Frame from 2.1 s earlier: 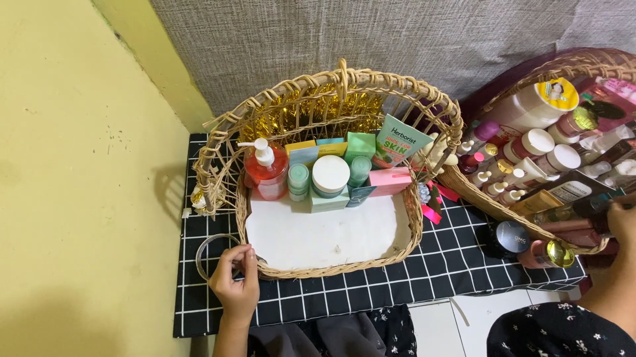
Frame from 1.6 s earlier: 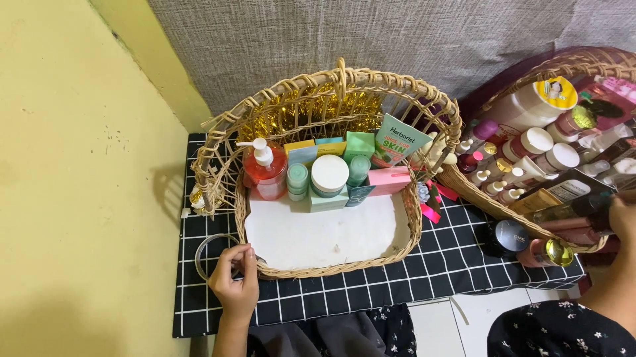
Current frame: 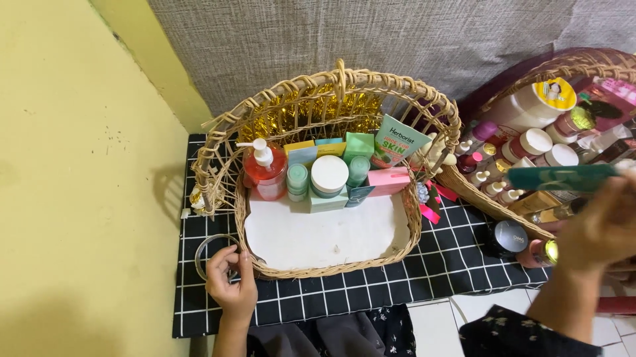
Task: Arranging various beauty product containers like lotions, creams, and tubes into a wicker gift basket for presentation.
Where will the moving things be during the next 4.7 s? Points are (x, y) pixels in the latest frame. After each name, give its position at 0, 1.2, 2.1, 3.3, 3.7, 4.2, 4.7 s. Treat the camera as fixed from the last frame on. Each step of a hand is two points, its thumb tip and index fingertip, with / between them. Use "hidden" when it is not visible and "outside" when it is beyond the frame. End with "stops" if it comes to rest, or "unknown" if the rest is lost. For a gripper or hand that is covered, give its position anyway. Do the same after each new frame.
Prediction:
teal sunscreen tube: hidden (358, 214) (357, 213) (295, 205) stops
left hand: (245, 254)/(235, 248) (347, 249)/(328, 222) (325, 239)/(332, 225) (292, 209)/(287, 196) stops

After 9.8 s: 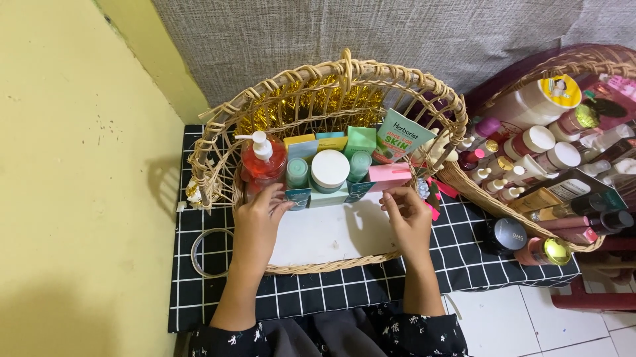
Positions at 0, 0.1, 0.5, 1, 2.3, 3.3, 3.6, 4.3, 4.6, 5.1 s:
roll of tape: (214, 253) (214, 253) (214, 253) (213, 252) (298, 232) (302, 229) (309, 229) (300, 225) stops
left hand: (290, 204)/(282, 185) (285, 205)/(277, 188) (220, 250)/(214, 244) (227, 280)/(221, 266) (319, 256)/(316, 251) (320, 253)/(318, 242) (325, 256)/(324, 251) (320, 248)/(319, 236) stops
right hand: (386, 196)/(386, 194) (387, 195)/(386, 193) (394, 194)/(393, 193) (394, 206)/(392, 208) (330, 262)/(324, 238) (333, 250)/(326, 237) (337, 248)/(334, 229) (328, 247)/(328, 236) (331, 246)/(333, 240) (328, 243)/(327, 236)

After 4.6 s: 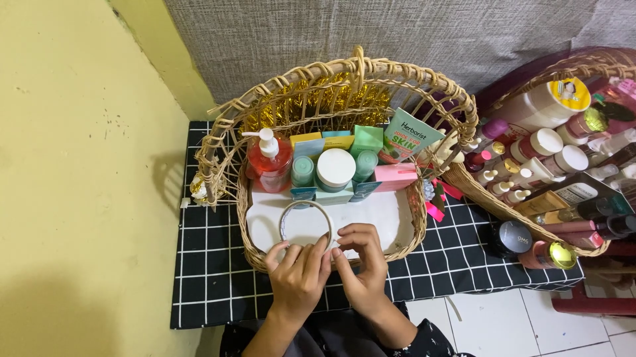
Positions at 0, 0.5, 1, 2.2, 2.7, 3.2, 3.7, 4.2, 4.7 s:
roll of tape: (305, 226) (303, 227) (303, 226) (312, 251) (317, 251) (292, 247) (201, 245) (210, 254) (212, 256)
left hand: (328, 248)/(328, 238) (325, 245)/(326, 236) (326, 244)/(326, 239) (320, 260)/(324, 269) (318, 253)/(325, 263) (281, 271)/(290, 259) (219, 262)/(219, 261) (230, 266)/(229, 259) (291, 217)/(286, 196)
right hand: (337, 248)/(339, 242) (334, 244)/(333, 237) (335, 244)/(337, 240) (331, 267)/(327, 266) (338, 260)/(336, 261) (348, 241)/(354, 233) (361, 223)/(359, 222) (360, 223)/(357, 223) (354, 226)/(353, 225)

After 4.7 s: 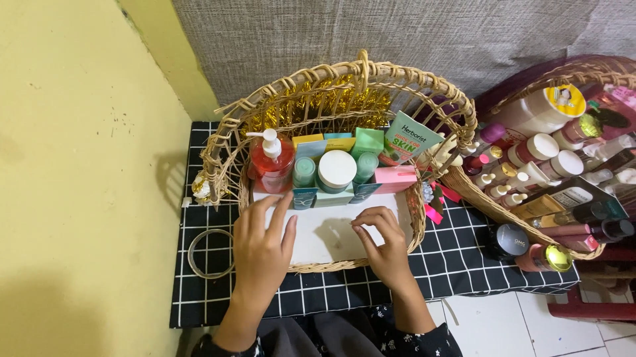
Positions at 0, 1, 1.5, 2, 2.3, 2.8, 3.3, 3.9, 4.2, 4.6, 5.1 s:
teal sunscreen tube: (304, 198) (305, 220) (321, 241) (346, 232) (343, 230) (334, 237) stops
left hand: (293, 216)/(289, 195) (298, 240)/(300, 234) (314, 250)/(317, 241) (317, 244)/(338, 240) (336, 248)/(344, 244) (337, 245)/(336, 227) (329, 245)/(334, 227) stops
right hand: (355, 226)/(354, 224) (353, 230)/(363, 207) (336, 254)/(353, 215) (349, 236)/(381, 202) (351, 230)/(376, 198) (358, 238)/(355, 239) (341, 232)/(342, 233) stops

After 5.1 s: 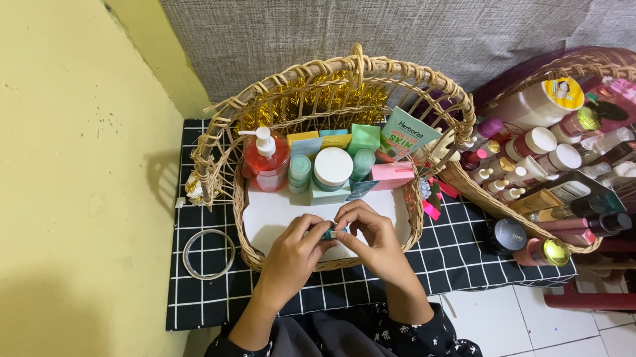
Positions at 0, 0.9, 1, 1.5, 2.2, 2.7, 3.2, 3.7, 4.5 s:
left hand: (325, 243)/(331, 224) (322, 241)/(330, 223) (321, 242)/(330, 223) (324, 243)/(331, 225) (318, 236)/(329, 223) (325, 237)/(330, 223) (328, 238)/(325, 220) (322, 235)/(329, 221) (318, 232)/(328, 221)
right hand: (336, 230)/(336, 231) (335, 230)/(336, 230) (334, 231)/(336, 230) (336, 231)/(352, 221) (331, 228)/(351, 220) (335, 227)/(350, 218) (339, 237)/(334, 230) (345, 238)/(339, 230) (343, 237)/(339, 237)

